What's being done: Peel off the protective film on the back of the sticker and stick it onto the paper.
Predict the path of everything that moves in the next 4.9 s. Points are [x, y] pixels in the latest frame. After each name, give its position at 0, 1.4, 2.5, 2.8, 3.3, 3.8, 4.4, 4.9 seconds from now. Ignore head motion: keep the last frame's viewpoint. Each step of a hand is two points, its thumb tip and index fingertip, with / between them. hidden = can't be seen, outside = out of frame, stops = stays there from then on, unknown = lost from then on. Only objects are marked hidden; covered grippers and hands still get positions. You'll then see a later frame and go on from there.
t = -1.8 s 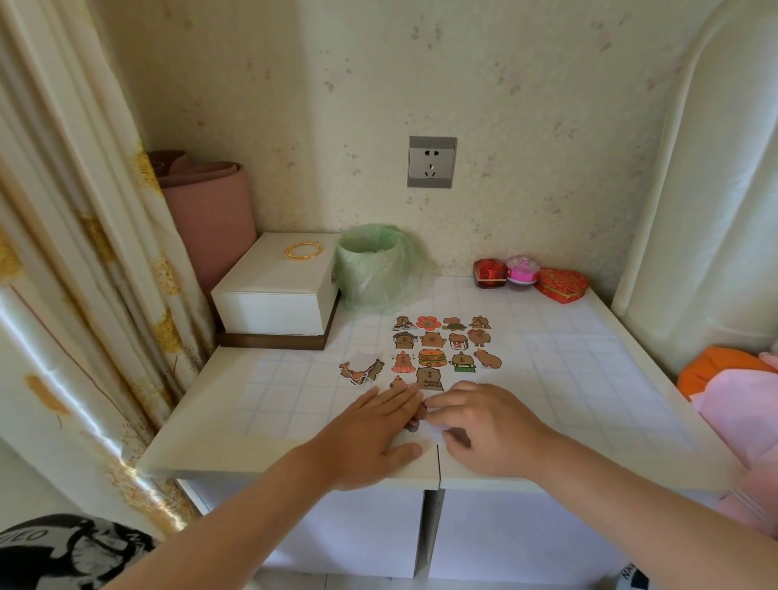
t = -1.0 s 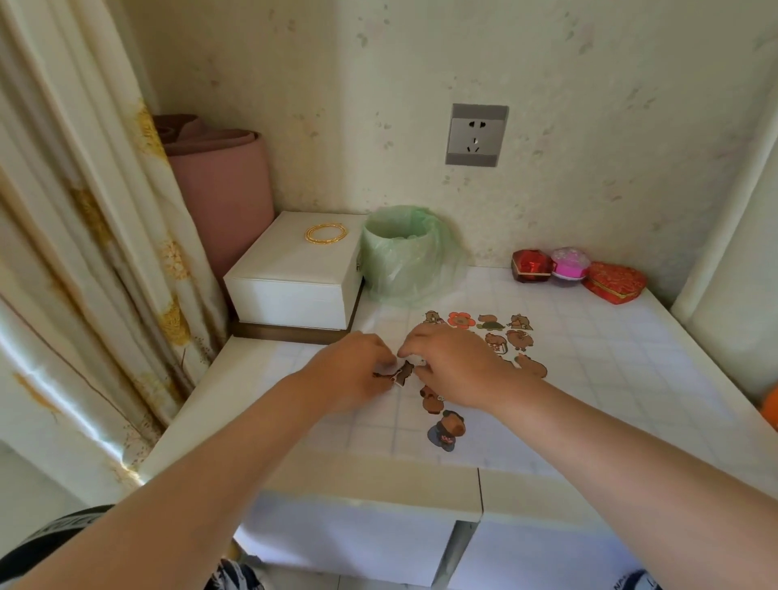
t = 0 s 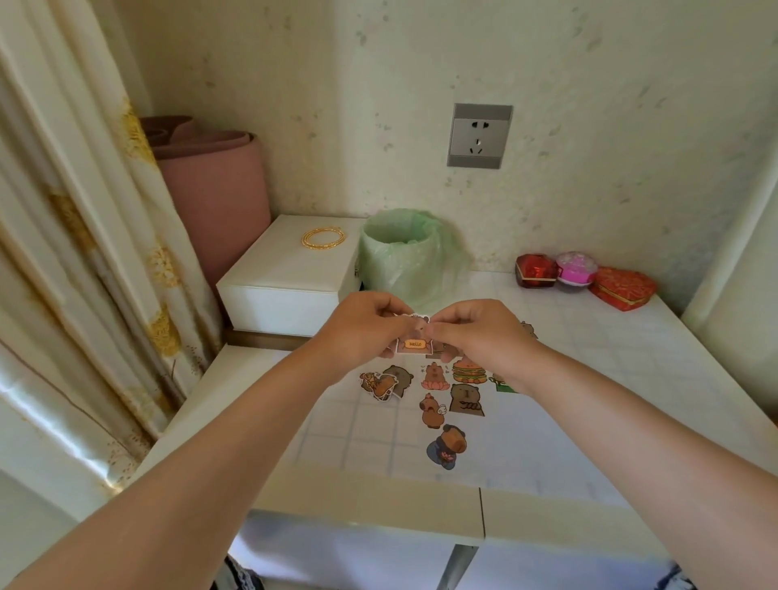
capybara sticker with yellow hello sign: [415, 336] [460, 315] [456, 313] [457, 313] [455, 312] [460, 314] [466, 314] [455, 301]
left hand: [420, 320]/[415, 322] [465, 289]/[466, 298] [462, 302]/[466, 296] [463, 301]/[467, 297] [461, 302]/[465, 296] [466, 309]/[472, 301] [468, 295]/[471, 304] [444, 297]/[445, 302]
right hand: [424, 329]/[425, 329] [471, 295]/[460, 309] [475, 294]/[461, 305] [473, 295]/[464, 309] [473, 295]/[464, 306] [478, 301]/[469, 321] [475, 294]/[464, 305] [469, 290]/[463, 302]

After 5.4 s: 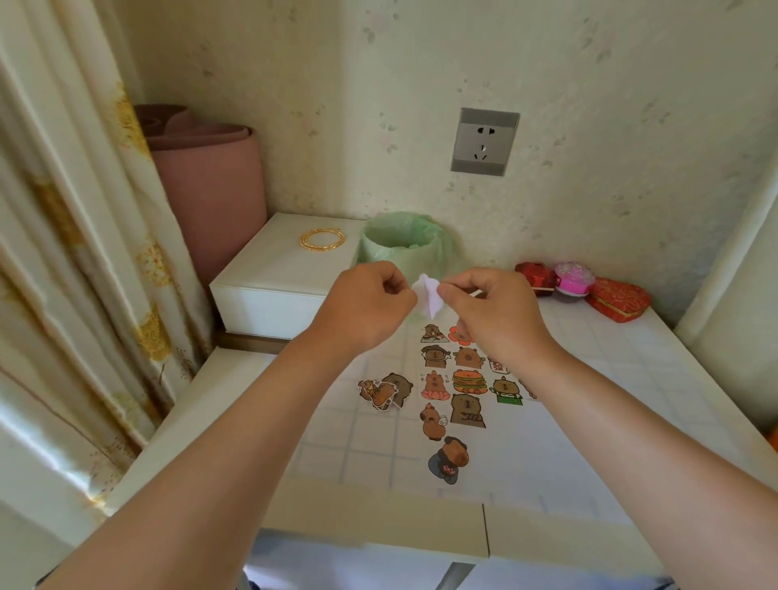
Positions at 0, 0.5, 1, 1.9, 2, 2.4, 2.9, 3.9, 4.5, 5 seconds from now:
capybara sticker with yellow hello sign: [421, 294] [359, 267] [356, 274] [459, 316] [469, 324] [482, 343] [498, 361] [524, 403] [505, 423] [506, 422]
white backing film of hello sticker: [433, 296] [401, 216] hidden hidden hidden hidden hidden hidden hidden hidden
left hand: [405, 293]/[406, 302] [332, 270]/[338, 282] [337, 271]/[339, 288] [447, 309]/[454, 324] [441, 301]/[443, 316] [457, 327]/[462, 333] [479, 341]/[487, 347] [492, 369]/[497, 360] [478, 397]/[481, 378] [474, 401]/[479, 382]
right hand: [443, 284]/[438, 290] [412, 209]/[404, 215] [393, 239]/[381, 232] [466, 307]/[469, 304] [476, 311]/[478, 309] [492, 338]/[488, 336] [519, 353]/[520, 341] [533, 385]/[532, 388] [500, 405]/[505, 406] [502, 404]/[504, 405]

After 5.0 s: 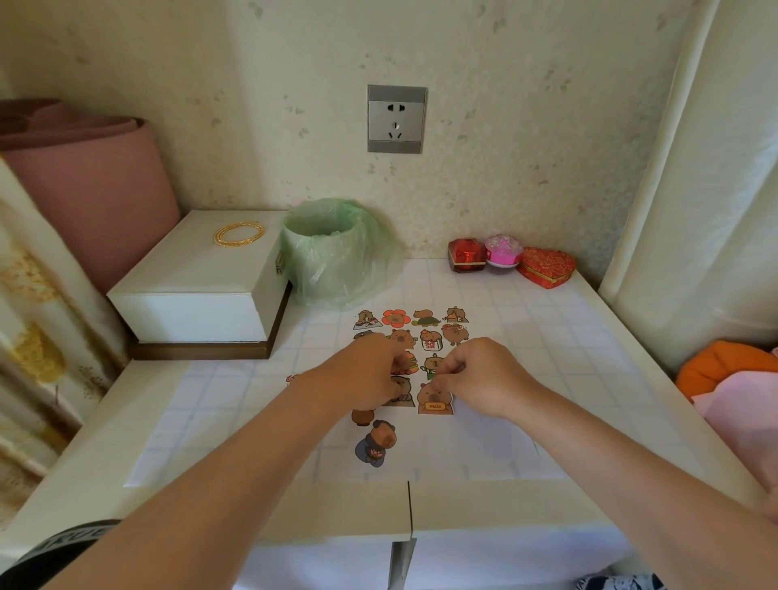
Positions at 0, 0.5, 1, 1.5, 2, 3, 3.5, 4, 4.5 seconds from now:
capybara sticker with yellow hello sign: [435, 398] [438, 398] [479, 376] [475, 392] [475, 387] [476, 392] [484, 395] stops
left hand: [402, 381]/[409, 362] [403, 381]/[409, 364] [423, 373]/[425, 348] [442, 408]/[437, 352] [443, 408]/[437, 350] [442, 404]/[471, 373] [466, 420]/[474, 370] [472, 429]/[468, 387] [462, 425]/[461, 405]
right hand: [431, 380]/[432, 381] [434, 381]/[435, 383] [484, 364]/[482, 367] [465, 377]/[467, 379] [466, 373]/[470, 374] [512, 344]/[485, 338] [507, 384]/[468, 380] [507, 410]/[476, 392] [508, 411]/[475, 404]

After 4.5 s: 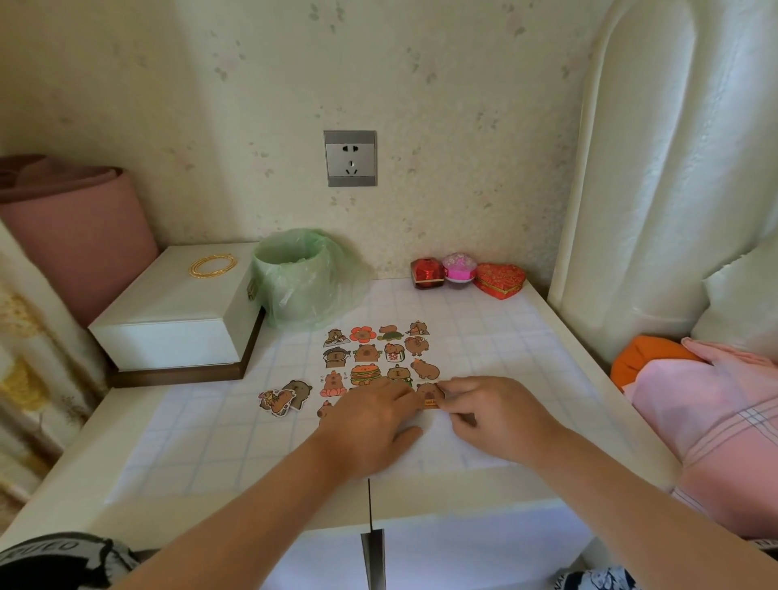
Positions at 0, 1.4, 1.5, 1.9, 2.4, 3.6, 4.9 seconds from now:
small capybara sticker with yellow pattern: [278, 400] [278, 400] [278, 400] [269, 399] [258, 402] [297, 319] [301, 304]
left hand: [416, 425]/[418, 408] [304, 349]/[321, 339] [283, 356]/[301, 348] [283, 402]/[282, 385] [259, 399]/[260, 394] [317, 317]/[312, 307] [316, 303]/[312, 291]
right hand: [459, 409]/[431, 406] [350, 369]/[335, 366] [329, 376]/[317, 373] [288, 406]/[298, 393] [268, 394]/[268, 394] [325, 307]/[319, 315] [329, 303]/[322, 311]

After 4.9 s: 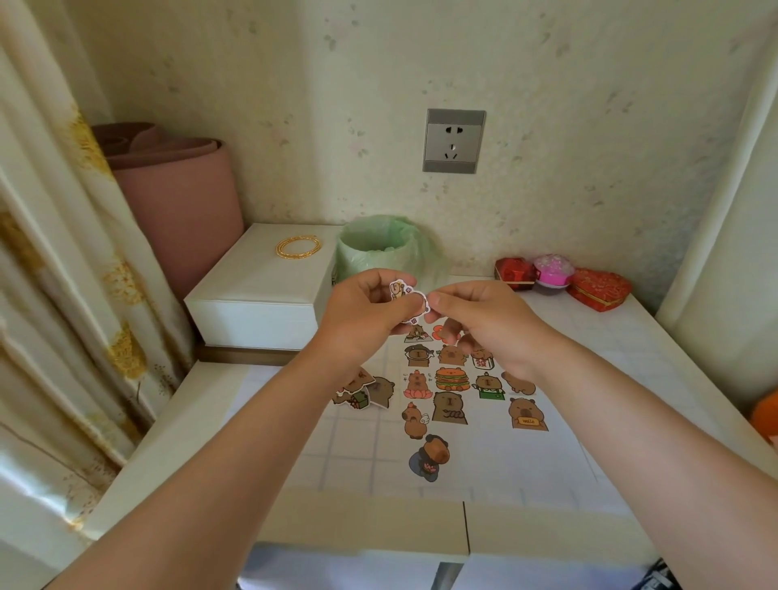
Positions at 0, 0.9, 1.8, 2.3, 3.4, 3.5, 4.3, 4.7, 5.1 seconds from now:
small capybara sticker with yellow pattern: [410, 300] [410, 296] [413, 297] [417, 299] [404, 296] [405, 295] [411, 306] [410, 290] [380, 289]
white backing film of small sticker: hidden hidden hidden hidden [413, 280] [414, 279] [417, 300] [418, 287] [392, 286]
left hand: [420, 299]/[415, 285] [419, 296]/[415, 280] [423, 297]/[416, 279] [421, 293]/[412, 297] [405, 292]/[408, 296] [406, 292]/[408, 295] [410, 292]/[420, 304] [404, 290]/[418, 298] [382, 291]/[384, 296]
right hand: [432, 300]/[422, 309] [433, 296]/[426, 306] [435, 293]/[425, 311] [435, 290]/[426, 307] [413, 290]/[407, 293] [414, 291]/[408, 294] [420, 290]/[414, 303] [425, 283]/[416, 299] [392, 282]/[389, 294]

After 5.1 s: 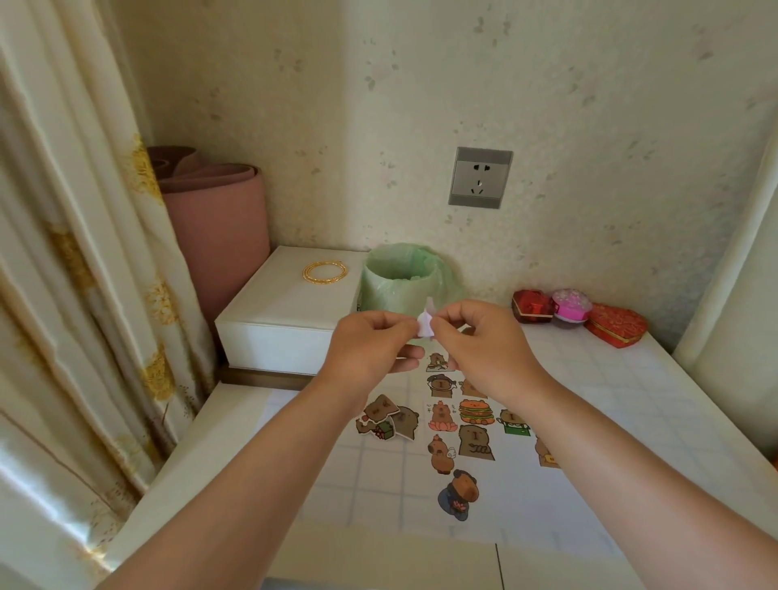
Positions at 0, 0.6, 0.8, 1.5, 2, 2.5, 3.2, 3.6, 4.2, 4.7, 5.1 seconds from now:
small capybara sticker with yellow pattern: [423, 322] [337, 293] [335, 295] [365, 292] [416, 332] [462, 335] [476, 362] [493, 403] [509, 470] [495, 476] [488, 472]
white backing film of small sticker: [429, 319] [357, 288] [371, 273] hidden hidden hidden hidden hidden hidden hidden hidden
left hand: [417, 323]/[418, 328] [334, 290]/[335, 298] [318, 289]/[325, 297] [348, 301]/[354, 314] [409, 344]/[410, 353] [437, 335]/[446, 349] [457, 355]/[460, 363] [470, 393]/[473, 403] [457, 442]/[460, 434] [484, 487]/[472, 442] [480, 486]/[469, 442]
right hand: [429, 314]/[426, 326] [375, 282]/[374, 293] [387, 271]/[382, 280] [384, 320]/[378, 303] [431, 353]/[437, 343] [476, 331]/[472, 342] [486, 363]/[481, 373] [498, 392]/[496, 393] [515, 462]/[522, 467] [499, 456]/[500, 468] [497, 461]/[511, 443]

